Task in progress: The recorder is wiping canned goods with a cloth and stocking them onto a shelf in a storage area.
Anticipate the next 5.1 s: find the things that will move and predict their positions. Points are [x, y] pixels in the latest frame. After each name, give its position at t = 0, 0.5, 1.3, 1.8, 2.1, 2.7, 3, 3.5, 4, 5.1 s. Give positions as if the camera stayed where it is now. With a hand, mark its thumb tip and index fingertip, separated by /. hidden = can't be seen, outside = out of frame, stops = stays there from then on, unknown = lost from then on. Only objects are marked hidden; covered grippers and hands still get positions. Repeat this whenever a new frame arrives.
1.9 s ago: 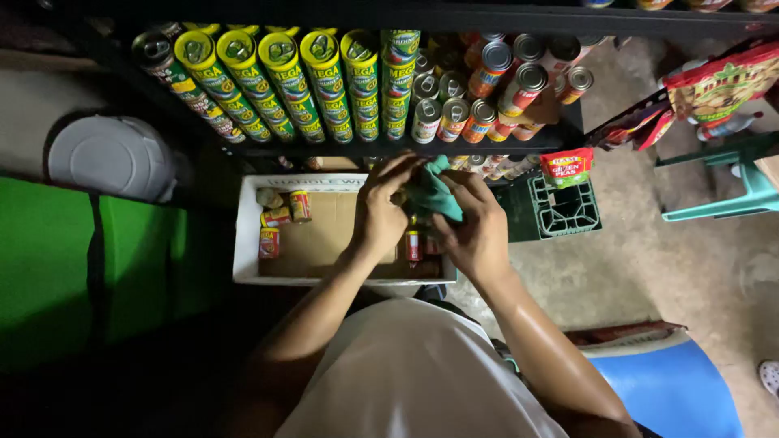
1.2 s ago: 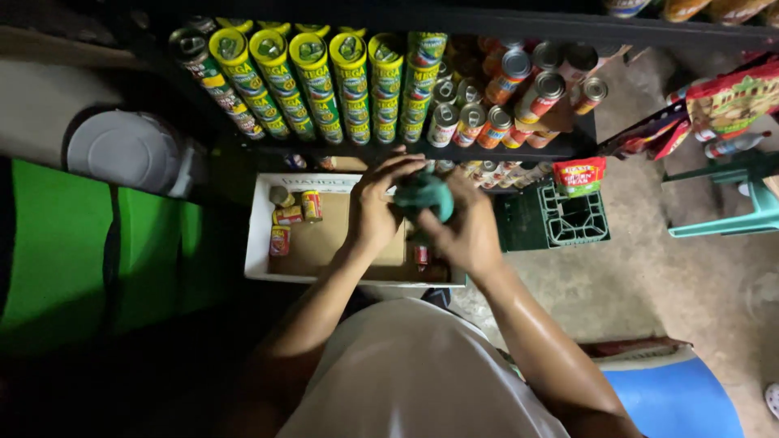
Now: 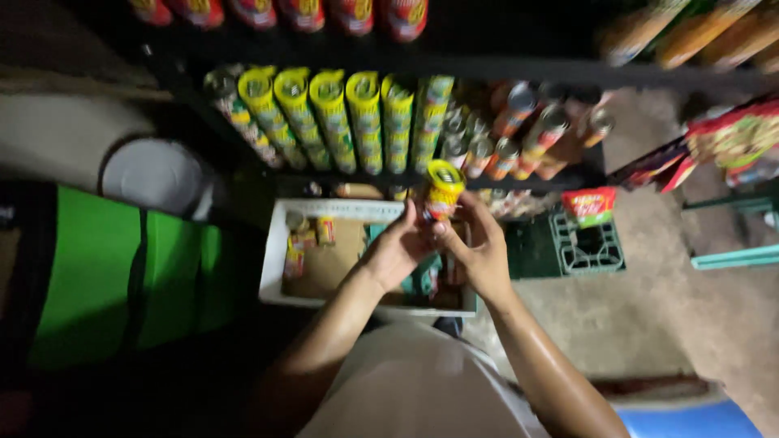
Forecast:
green cloth: [414, 270] [414, 270] [414, 270] [414, 270] [414, 270] [414, 270] [414, 270] [414, 270] [414, 270] [348, 244]
red and yellow sardine can: [443, 191] outside outside outside outside hidden hidden hidden hidden hidden
red and yellow sardine can: hidden hidden hidden hidden hidden hidden hidden hidden [426, 266] [280, 309]
left hand: [407, 199]/[437, 200] outside outside outside outside [437, 263]/[440, 245] [421, 274]/[421, 264] [389, 282]/[382, 280] [329, 272]/[329, 278] [298, 300]/[285, 302]
right hand: [433, 231]/[450, 194] outside outside outside outside [470, 220]/[459, 194] [442, 279]/[444, 256] [445, 278]/[471, 258] [414, 270]/[419, 271] [353, 293]/[367, 285]

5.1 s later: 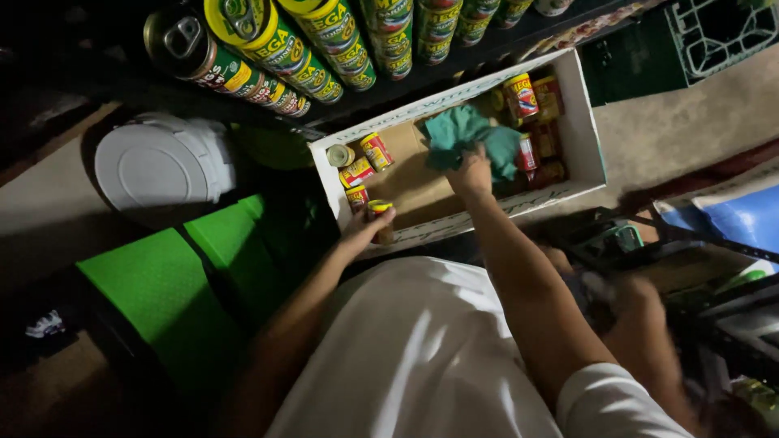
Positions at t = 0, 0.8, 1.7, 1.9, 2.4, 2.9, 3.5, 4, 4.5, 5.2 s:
green cloth: [469, 139] [472, 201] [563, 152] [660, 120] [770, 202] outside [776, 192] outside [725, 301] outside
red and yellow sardine can: [381, 220] [390, 181] [451, 118] [459, 116] [478, 111] [515, 82] [545, 124] [535, 112] [523, 99] [523, 101]
left hand: [399, 209]/[381, 209] [384, 150]/[385, 156] [418, 118]/[449, 119] [443, 128]/[452, 142] [462, 102]/[483, 115] [506, 86]/[533, 93] [532, 85]/[562, 94] [515, 86]/[534, 82] [493, 80]/[537, 78] [528, 92]/[527, 95]
right hand: [447, 171]/[459, 155] [406, 160]/[412, 151] [443, 184]/[458, 139] [500, 129]/[516, 119] [473, 190]/[498, 159] [533, 169]/[545, 139] [605, 93]/[617, 83] [563, 151]/[584, 136] [538, 181]/[553, 155] [572, 151]/[588, 132]

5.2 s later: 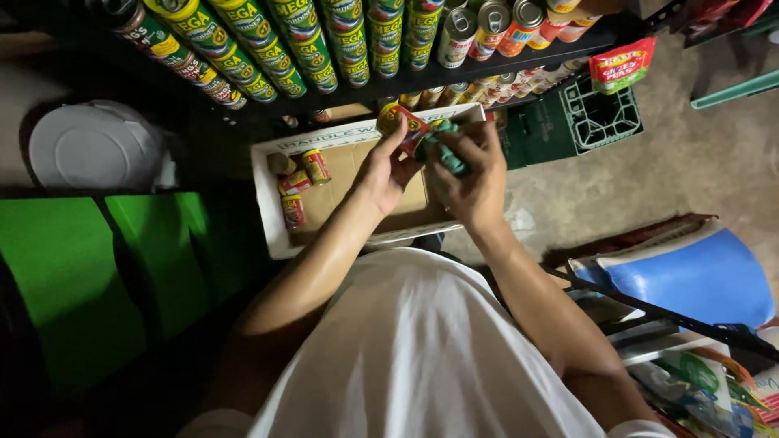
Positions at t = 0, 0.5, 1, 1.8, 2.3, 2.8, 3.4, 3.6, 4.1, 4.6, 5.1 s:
green cloth: [443, 146] [436, 159] [450, 145] [450, 140] [427, 184] [369, 153] stops
red and yellow sardine can: [403, 127] [409, 119] [426, 129] [427, 130] [400, 109] [395, 123] outside outside outside outside hidden
left hand: [401, 115]/[410, 125] [409, 113]/[413, 112] [431, 144]/[452, 101] [428, 148]/[441, 108] [420, 135]/[403, 77] [410, 140]/[379, 105] outside outside outside outside [335, 173]/[315, 162]
right hand: [427, 157]/[435, 142] [421, 171]/[425, 155] [437, 167]/[441, 144] [435, 165]/[436, 140] [410, 174]/[415, 159] [436, 165]/[438, 147] [447, 19]/outside outside outside outside [428, 98]/[419, 76]

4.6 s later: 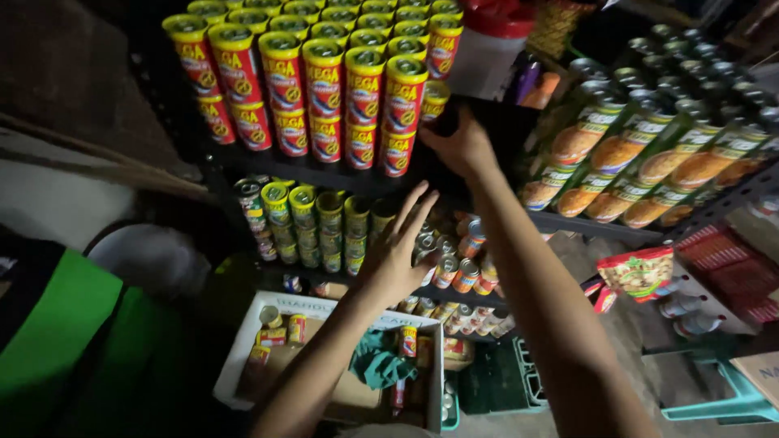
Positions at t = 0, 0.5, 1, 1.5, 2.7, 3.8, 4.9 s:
green cloth: [381, 360] [381, 360] [381, 360] [364, 378] [412, 361] [401, 369] [402, 368]
red and yellow sardine can: [297, 328] [297, 328] [297, 328] [311, 331] [394, 387] [394, 353] [381, 350]
left hand: [435, 260]/[440, 194] [345, 375]/[331, 361] [292, 416]/[303, 384] [315, 375]/[306, 356] [391, 385]/[397, 389] [390, 342]/[388, 342] [396, 329]/[403, 314]
right hand: [418, 135]/[454, 111] [441, 328]/[439, 313] [384, 410]/[381, 391] [396, 410]/[396, 400] [404, 383]/[417, 377] [387, 373]/[394, 373] [380, 384]/[394, 381]

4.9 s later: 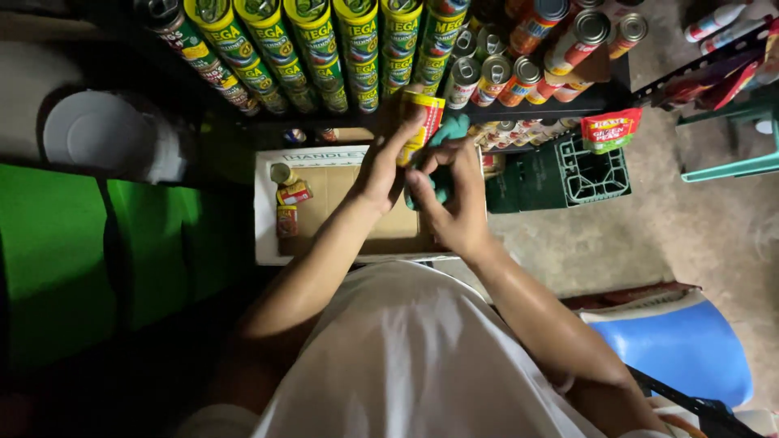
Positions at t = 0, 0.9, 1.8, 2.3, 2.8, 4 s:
green cloth: [441, 152] [432, 174] [467, 167] [441, 163] [442, 171] [465, 169]
left hand: [421, 106]/[422, 89] [406, 126]/[419, 128] [416, 125]/[421, 131] [407, 128]/[412, 133] [412, 125]/[411, 126] [436, 159]/[417, 110]
right hand: [408, 177]/[424, 171] [405, 168]/[423, 165] [444, 161]/[453, 153] [422, 176]/[423, 165] [440, 149]/[448, 143] [467, 149]/[483, 128]

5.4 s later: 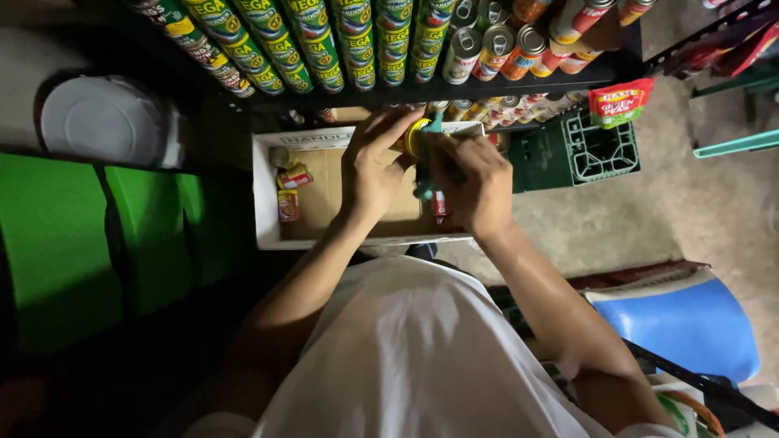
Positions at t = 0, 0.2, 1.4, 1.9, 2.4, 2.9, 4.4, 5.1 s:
green cloth: [430, 156] [431, 155] [383, 203] stops
red and yellow sardine can: [414, 137] [417, 139] [381, 140] [408, 115] hidden hidden hidden hidden
red and yellow sardine can: hidden hidden [429, 155] [429, 155] [429, 155] [429, 155] [429, 155] [364, 126]
left hand: [427, 154]/[425, 110] [424, 155]/[425, 113] [396, 147]/[366, 118] [440, 123]/[381, 91] outside outside [435, 177]/[426, 166] [365, 196]/[358, 196]
right hand: [430, 155]/[434, 143] [432, 159]/[434, 154] [432, 171]/[432, 150] [410, 151]/[422, 101] unknown

